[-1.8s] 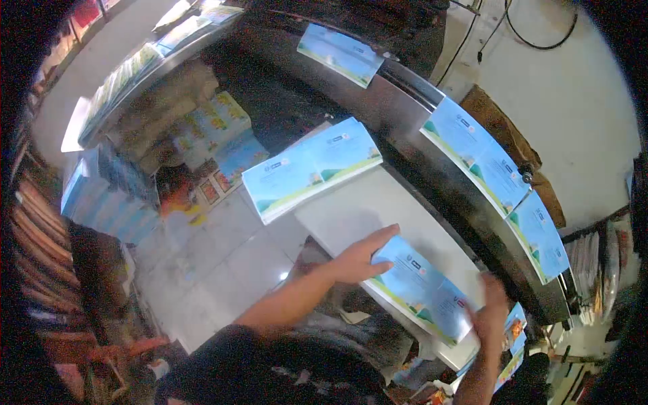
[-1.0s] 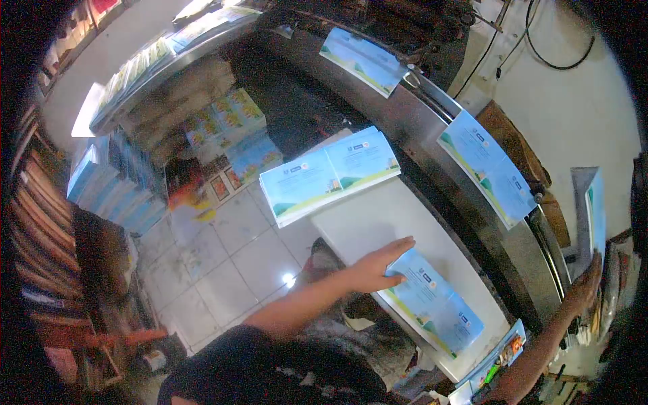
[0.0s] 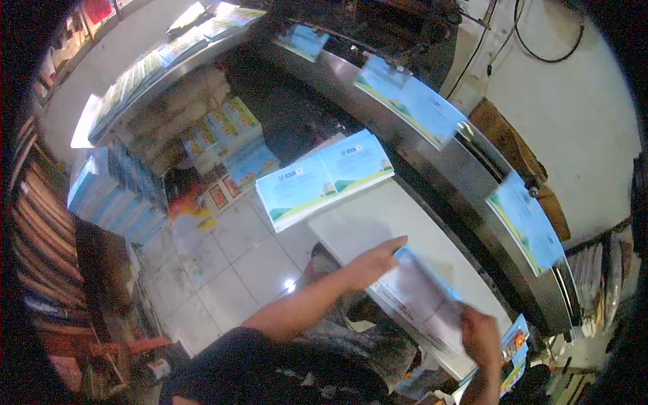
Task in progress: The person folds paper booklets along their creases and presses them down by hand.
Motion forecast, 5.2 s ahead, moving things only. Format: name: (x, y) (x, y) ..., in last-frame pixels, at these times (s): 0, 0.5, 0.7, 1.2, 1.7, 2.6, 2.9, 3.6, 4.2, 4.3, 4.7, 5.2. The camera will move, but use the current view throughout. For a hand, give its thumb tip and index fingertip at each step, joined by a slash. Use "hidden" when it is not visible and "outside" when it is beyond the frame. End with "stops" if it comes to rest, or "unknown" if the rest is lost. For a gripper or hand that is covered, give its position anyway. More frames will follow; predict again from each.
blue folded booklet: (425, 299) (559, 227) (544, 250) (489, 155) (489, 155) (489, 155) (489, 155) (489, 155) hidden hidden hidden hidden
blue folded booklet: hidden (433, 300) (433, 300) (418, 295) (592, 218) (357, 68) stops
blue folded booklet: hidden hidden hidden hidden (432, 298) (454, 302) (583, 232) (485, 168) stops
blue folded booklet: hidden hidden hidden hidden hidden hidden (436, 305) (428, 293) (529, 248) (586, 220) (542, 246) (542, 246)
blue folded booklet: hidden hidden hidden hidden hidden hidden hidden hidden (433, 299) (433, 299) (433, 299) (419, 295)
left hand: (399, 271)/(404, 238) (398, 275)/(405, 241) (398, 276)/(404, 241) (396, 263)/(402, 240) (402, 275)/(405, 241) (393, 255)/(401, 242) (402, 278)/(411, 243) (399, 271)/(405, 241) (401, 275)/(406, 243) (401, 276)/(406, 243) (400, 274)/(406, 244) (397, 264)/(404, 242)
right hand: (464, 322)/(461, 304) (564, 269)/(570, 254) (532, 289)/(542, 274) (430, 335)/(440, 309) (578, 270)/(584, 256) (460, 321)/(458, 305) (581, 275)/(584, 259) (451, 326)/(467, 308) (566, 277)/(571, 260) (585, 267)/(593, 249) (526, 296)/(528, 283) (435, 332)/(442, 313)

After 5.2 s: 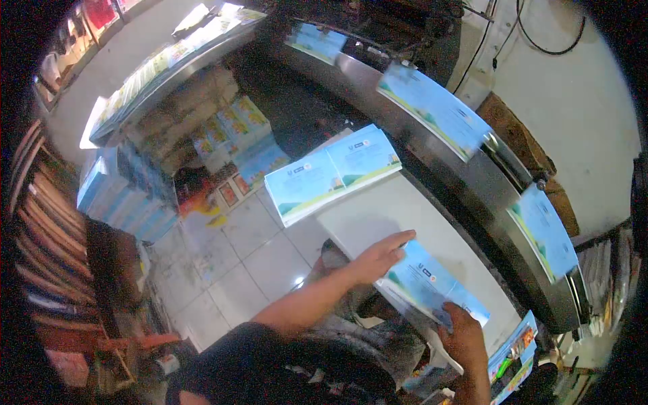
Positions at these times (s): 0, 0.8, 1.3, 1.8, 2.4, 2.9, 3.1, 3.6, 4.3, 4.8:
blue folded booklet: (425, 289) (552, 245) (358, 60) (358, 60) (358, 60) (358, 60) (358, 60) (358, 60) hidden hidden
blue folded booklet: hidden (439, 294) (427, 296) (599, 221) (493, 161) stops
blue folded booklet: hidden hidden hidden (440, 294) (435, 290) (500, 268) (605, 224) (492, 162) stops
blue folded booklet: hidden hidden hidden hidden hidden (437, 293) (437, 293) (437, 293) (606, 214) (493, 162)
right hand: (442, 328)/(448, 308) (542, 287)/(546, 274) (442, 327)/(452, 311) (589, 269)/(596, 253) (443, 323)/(460, 303) (551, 282)/(554, 270) (595, 274)/(603, 258) (478, 310)/(490, 293) (598, 266)/(604, 248) (478, 308)/(490, 292)

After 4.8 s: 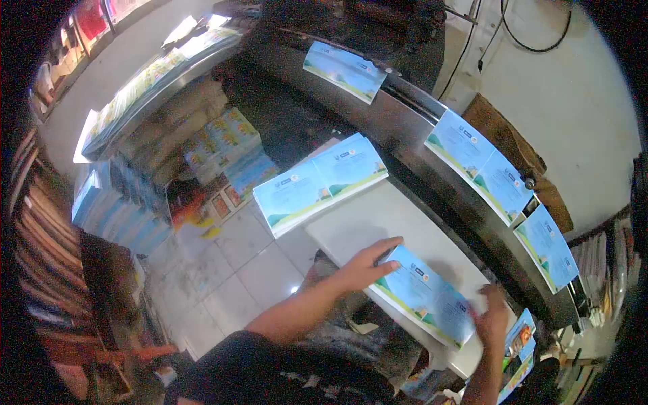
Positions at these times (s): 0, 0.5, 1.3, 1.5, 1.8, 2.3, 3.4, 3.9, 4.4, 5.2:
blue folded booklet: (425, 296) (446, 285) (547, 248) (547, 248) (547, 248) (547, 248) (547, 248) (547, 248) (547, 248) hidden
blue folded booklet: hidden hidden (430, 295) (426, 292) (420, 295) (557, 230) (477, 164) stops
blue folded booklet: hidden hidden hidden hidden hidden (429, 294) (591, 213) (553, 258) stops
blue folded booklet: hidden hidden hidden hidden hidden hidden (428, 295) (428, 295) (417, 300) (342, 70)
left hand: (396, 266)/(401, 241) (388, 254)/(399, 239) (393, 259)/(401, 241) (392, 259)/(400, 241) (385, 253)/(399, 240) (391, 257)/(399, 241) (392, 260)/(399, 242) (396, 266)/(399, 243) (385, 254)/(398, 242) (397, 274)/(403, 247)
right hand: (472, 308)/(484, 292) (499, 294)/(500, 282) (486, 306)/(499, 294) (423, 329)/(444, 311) (461, 308)/(466, 295) (561, 271)/(566, 258) (588, 267)/(595, 251) (485, 302)/(496, 284) (462, 316)/(463, 302) (501, 299)/(510, 283)

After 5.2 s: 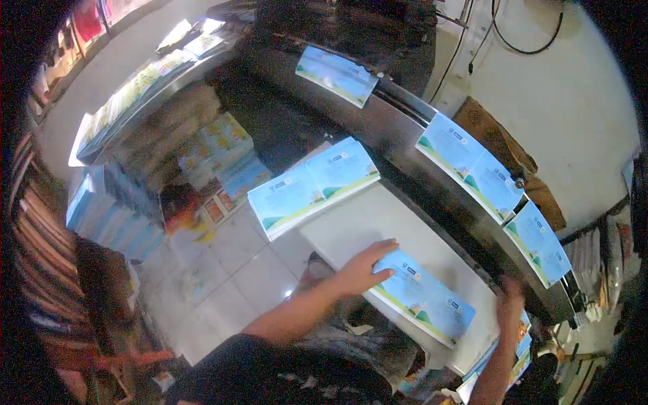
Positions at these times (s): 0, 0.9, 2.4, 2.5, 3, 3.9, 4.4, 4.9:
blue folded booklet: (424, 297) (576, 204) (466, 165) (466, 165) (466, 165) (466, 165) (466, 165) hidden
blue folded booklet: hidden (423, 292) (542, 244) (542, 250) stops
blue folded booklet: hidden hidden (423, 294) (423, 294) (407, 290) (537, 223) stops
blue folded booklet: hidden hidden hidden hidden hidden (424, 290) (413, 289) (552, 216)
left hand: (391, 272)/(396, 245) (385, 257)/(392, 241) (389, 266)/(392, 242) (390, 267)/(392, 243) (387, 257)/(391, 238) (391, 262)/(393, 240) (390, 254)/(394, 236) (388, 253)/(393, 237)
right hand: (495, 295)/(503, 279) (572, 253)/(576, 239) (539, 278)/(540, 262) (520, 287)/(524, 272) (423, 328)/(428, 308) (507, 285)/(516, 267) (436, 313)/(441, 297) (558, 255)/(564, 237)

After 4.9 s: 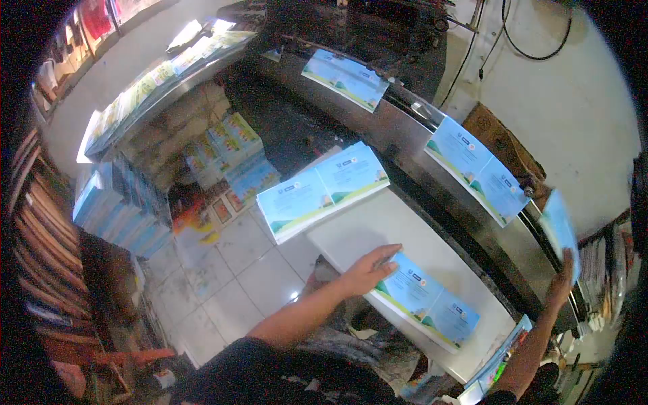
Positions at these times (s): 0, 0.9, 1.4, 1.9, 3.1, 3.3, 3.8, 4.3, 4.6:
blue folded booklet: (560, 231) (476, 175) (476, 175) (476, 175) (476, 175) (476, 175) hidden hidden hidden
blue folded booklet: (427, 300) (430, 312) (552, 258) (345, 81) stops
blue folded booklet: hidden hidden (424, 305) (422, 303) (474, 174) stops
blue folded booklet: hidden hidden hidden hidden (420, 299) (409, 306) (584, 213) (549, 263) (549, 263)
right hand: (564, 270)/(570, 252) (478, 313)/(479, 302) (550, 284)/(556, 270) (411, 345)/(430, 313) (447, 322)/(463, 298) (411, 342)/(423, 318) (582, 272)/(588, 253) (533, 303)/(540, 288) (465, 249)/(468, 237)

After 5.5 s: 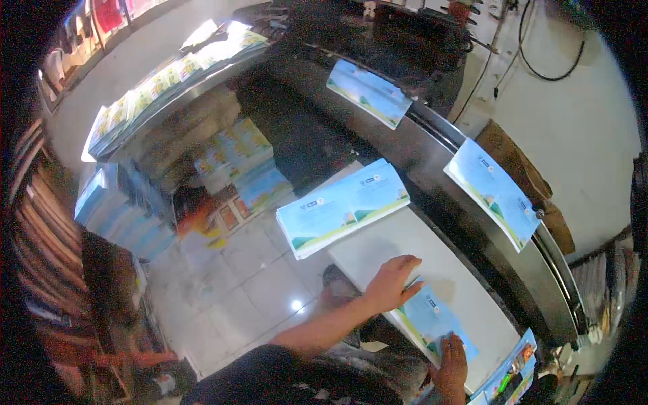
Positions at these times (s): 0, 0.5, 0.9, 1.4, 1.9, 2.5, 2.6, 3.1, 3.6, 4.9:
blue folded booklet: (433, 322) (453, 334) (463, 318) (571, 264) (503, 200) stops
thick stack of blue booklets: (343, 208) (343, 208) (343, 208) (343, 208) (343, 208) (341, 211) (357, 219) (455, 323) (455, 338) (456, 339)
left hand: (420, 282)/(419, 260) (417, 309)/(420, 276) (416, 315)/(426, 286) (421, 319)/(429, 291) (315, 272)/(297, 251) (302, 232)/(295, 221) (314, 241)/(306, 223) (413, 319)/(417, 276) (433, 320)/(427, 297) (428, 316)/(433, 287)
right hand: (428, 366)/(445, 340) (475, 336)/(471, 326) (491, 305)/(492, 294) (576, 302)/(579, 287) (534, 295)/(537, 281) (393, 197)/(397, 191) (413, 219)/(419, 202) (476, 359)/(489, 348) (480, 366)/(490, 357) (562, 307)/(566, 294)

